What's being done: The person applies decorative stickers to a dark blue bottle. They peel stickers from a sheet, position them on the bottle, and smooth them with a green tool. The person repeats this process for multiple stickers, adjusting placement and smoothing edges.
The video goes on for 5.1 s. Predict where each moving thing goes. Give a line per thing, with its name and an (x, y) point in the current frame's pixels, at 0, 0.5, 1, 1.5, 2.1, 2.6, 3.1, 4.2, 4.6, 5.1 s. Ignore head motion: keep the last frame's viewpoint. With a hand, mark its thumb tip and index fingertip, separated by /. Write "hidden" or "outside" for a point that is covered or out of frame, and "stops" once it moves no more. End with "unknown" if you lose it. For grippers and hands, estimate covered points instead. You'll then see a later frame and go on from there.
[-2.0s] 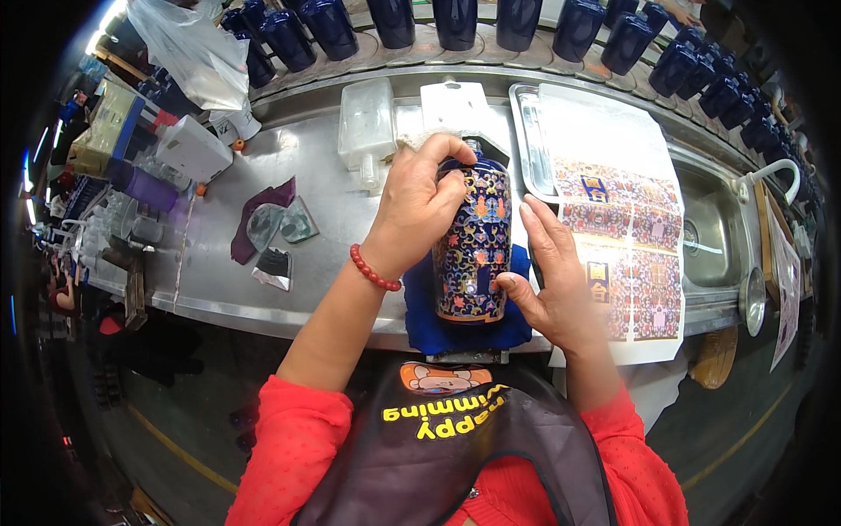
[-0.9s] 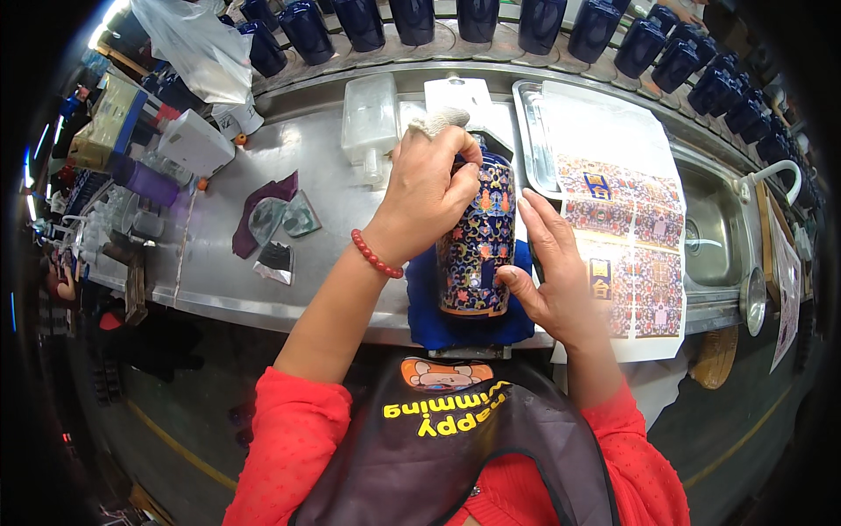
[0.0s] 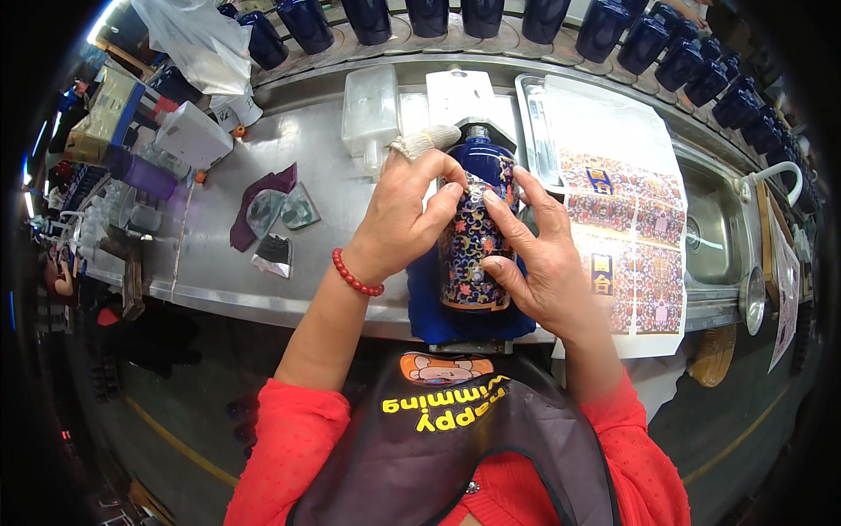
left hand: (450, 192)/(456, 183) (446, 201)/(457, 190) (460, 200)/(459, 188) (473, 168)/(470, 149) (458, 196)/(452, 179) (460, 202)/(455, 165) (463, 202)/(454, 164) (470, 199)/(475, 165) (470, 198)/(472, 155) (462, 216)/(455, 169)
right hand: (485, 262)/(489, 197) (485, 261)/(489, 199) (485, 261)/(493, 196) (489, 261)/(500, 199) (487, 261)/(491, 201) (484, 257)/(499, 191) (486, 256)/(508, 187) (487, 261)/(508, 190) (487, 255)/(501, 181) (481, 231)/(493, 166)

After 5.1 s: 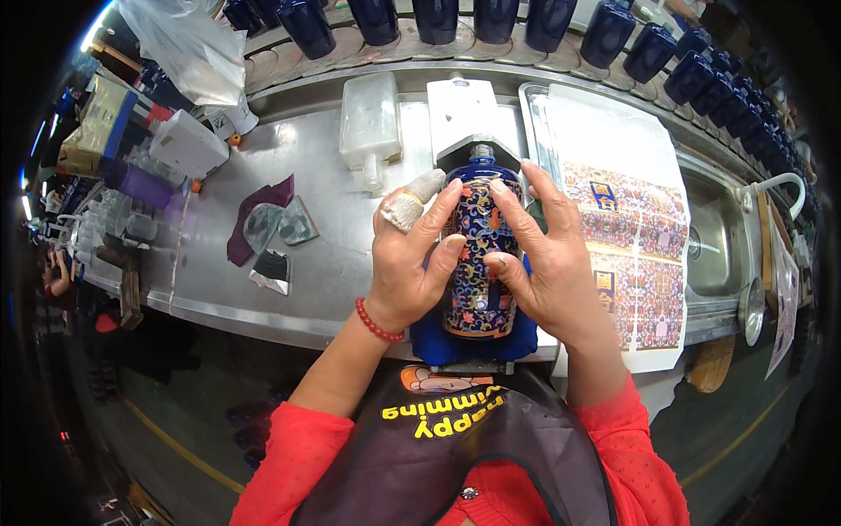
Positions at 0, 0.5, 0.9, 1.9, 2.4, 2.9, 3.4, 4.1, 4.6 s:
left hand: (466, 240)/(458, 190) (473, 243)/(451, 178) (474, 242)/(455, 177) (463, 258)/(437, 197) (470, 254)/(454, 194) (494, 205)/(489, 173) (484, 181)/(488, 171) (483, 187)/(491, 176) (480, 180)/(489, 172)
right hand: (485, 256)/(498, 188) (484, 248)/(492, 181) (482, 243)/(501, 177) (494, 233)/(513, 176) (519, 223)/(536, 172) (556, 190)/(554, 175) (549, 192)/(542, 179) (543, 196)/(533, 179) (542, 197)/(535, 181)

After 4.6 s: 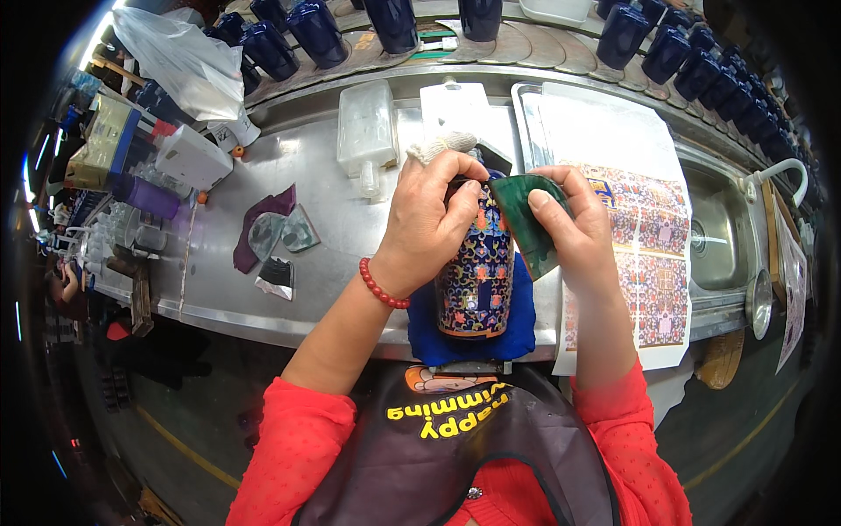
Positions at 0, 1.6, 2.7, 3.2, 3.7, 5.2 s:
green scraper card: (528, 221) (525, 215) (553, 217) (534, 215) hidden hidden
left hand: (469, 183)/(477, 174) (473, 194)/(480, 177) (485, 224)/(487, 181) (486, 227)/(480, 177) (492, 258)/(468, 177) (457, 236)/(451, 191)
right hand: (531, 197)/(525, 181) (531, 190)/(526, 173) (557, 211)/(557, 177) (535, 229)/(528, 183) (524, 239)/(511, 192) (503, 237)/(504, 183)

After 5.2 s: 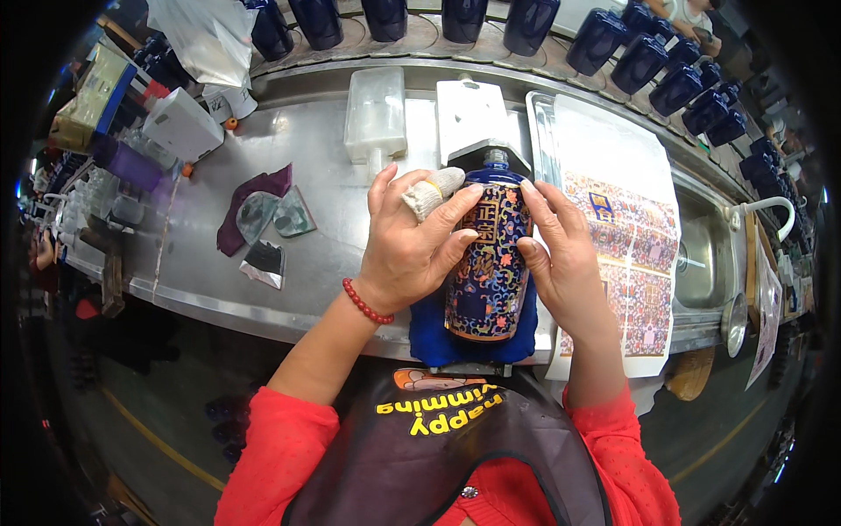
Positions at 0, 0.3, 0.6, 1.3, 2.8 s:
green scraper card: hidden (562, 219) (507, 220) (485, 197) (541, 196)
left hand: (476, 237)/(474, 191) (470, 219)/(470, 180) (467, 217)/(463, 180) (467, 222)/(456, 178) (488, 240)/(487, 184)
right hand: (518, 242)/(526, 189) (547, 232)/(552, 187) (538, 230)/(520, 208) (502, 217)/(490, 198) (551, 208)/(540, 174)

